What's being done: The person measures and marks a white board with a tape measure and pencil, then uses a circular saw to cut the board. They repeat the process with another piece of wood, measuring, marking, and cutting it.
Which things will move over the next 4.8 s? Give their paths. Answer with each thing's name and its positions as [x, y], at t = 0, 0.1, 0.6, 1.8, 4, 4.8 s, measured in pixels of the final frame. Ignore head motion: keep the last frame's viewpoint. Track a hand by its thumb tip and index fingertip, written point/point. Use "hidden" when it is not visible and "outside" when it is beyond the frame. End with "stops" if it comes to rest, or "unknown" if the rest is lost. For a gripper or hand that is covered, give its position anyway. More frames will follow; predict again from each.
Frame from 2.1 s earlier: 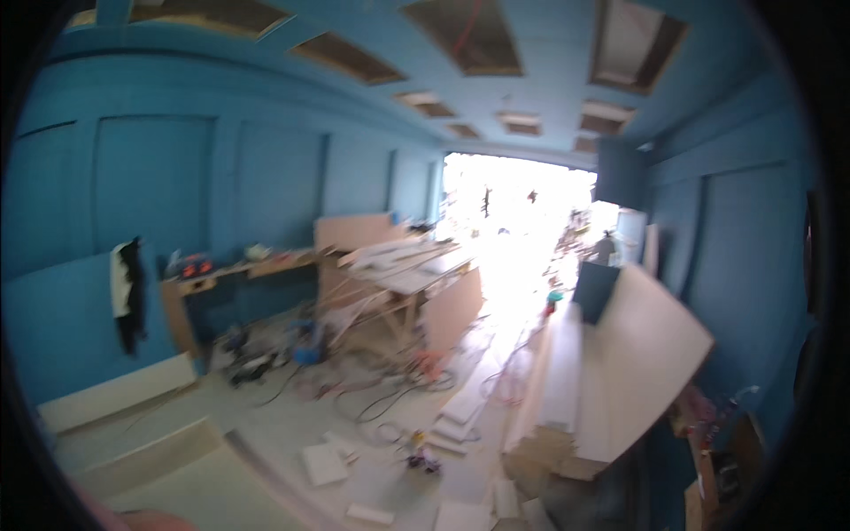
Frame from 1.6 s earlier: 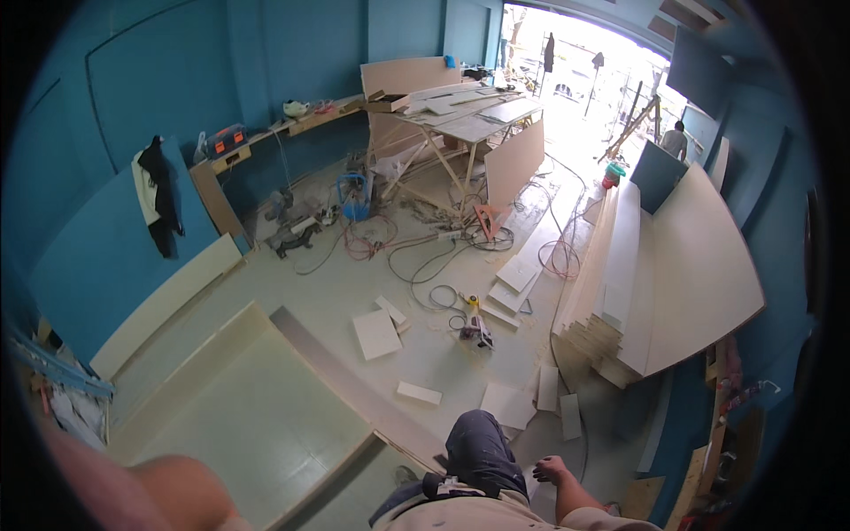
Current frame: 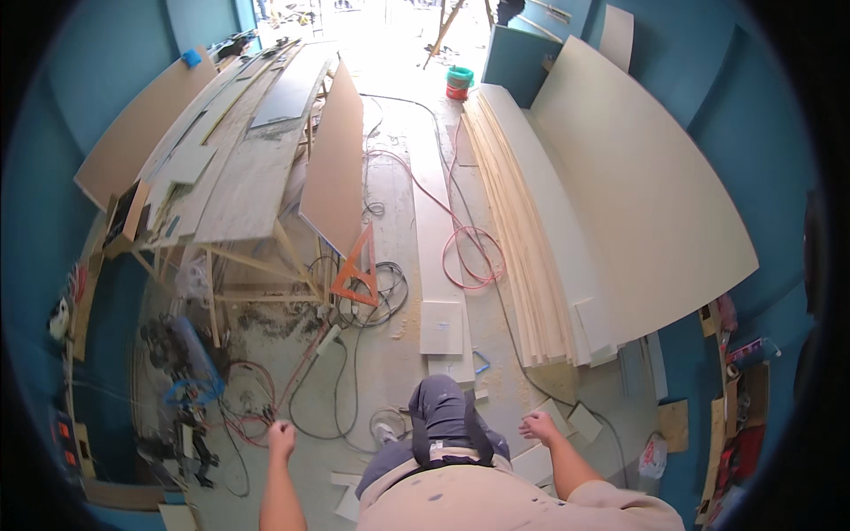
left hand: [292, 429]/[292, 429] [285, 379]/[284, 376] [310, 332]/[305, 338] [378, 101]/[374, 107] [409, 45]/[407, 48] [458, 44]/[457, 46]
right hand: [525, 423]/[523, 425] [496, 410]/[493, 414] [472, 280]/[471, 283] [447, 119]/[452, 128] [460, 50]/[459, 52] [476, 67]/[473, 67]

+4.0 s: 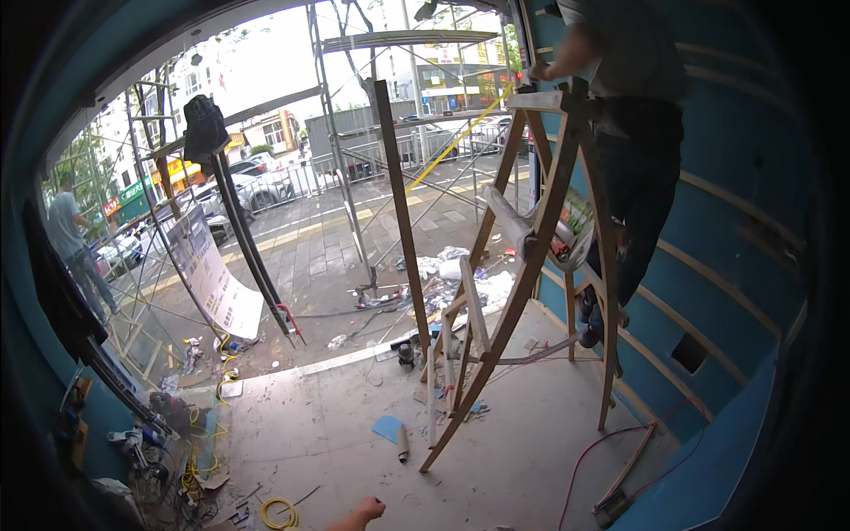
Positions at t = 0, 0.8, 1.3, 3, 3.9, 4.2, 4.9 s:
green pneumatic nail gun: [611, 508] [611, 508] [603, 504] [615, 516] [517, 504] [479, 494] [382, 517]
red air hose: [588, 450] [588, 450] [690, 380] [598, 400] [473, 465] [438, 462] [345, 502]
left hand: [387, 505]/[384, 510] [535, 433]/[531, 434] [527, 403]/[524, 406] [468, 461]/[464, 467] [399, 520]/[392, 525] [377, 508]/[374, 515] [359, 497]/[374, 500]
right hand: [578, 529]/[574, 530] [615, 528]/outside [653, 471]/[650, 475] [655, 463]/[649, 470] [602, 468]/[605, 477] [525, 494]/[527, 501] [317, 507]/[325, 502]

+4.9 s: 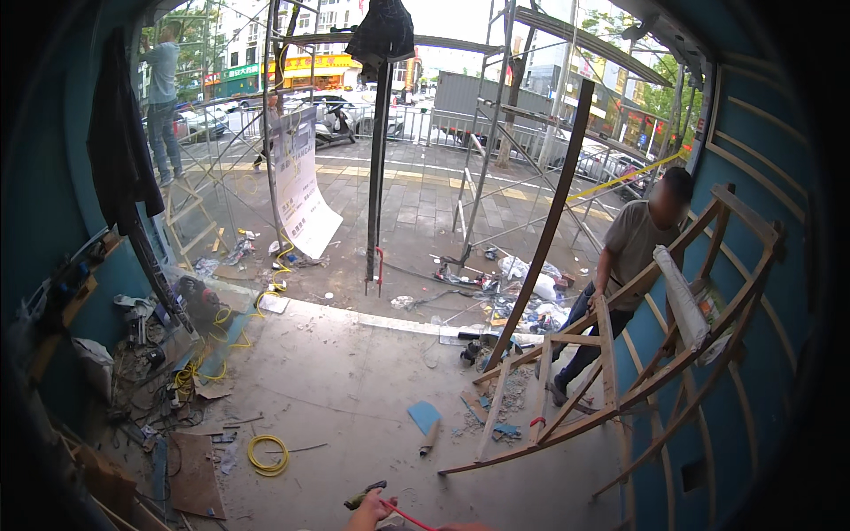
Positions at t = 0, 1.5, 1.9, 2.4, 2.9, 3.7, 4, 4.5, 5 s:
green pneumatic nail gun: [365, 496] [339, 488] [347, 487] [386, 477] outside outside outside outside outside
red air hose: [412, 519] hidden hidden hidden outside hidden hidden hidden hidden
left hand: [381, 489]/[394, 496] [331, 473]/[329, 477] [344, 470]/[344, 474] [385, 464]/[389, 469] outside outside outside outside outside

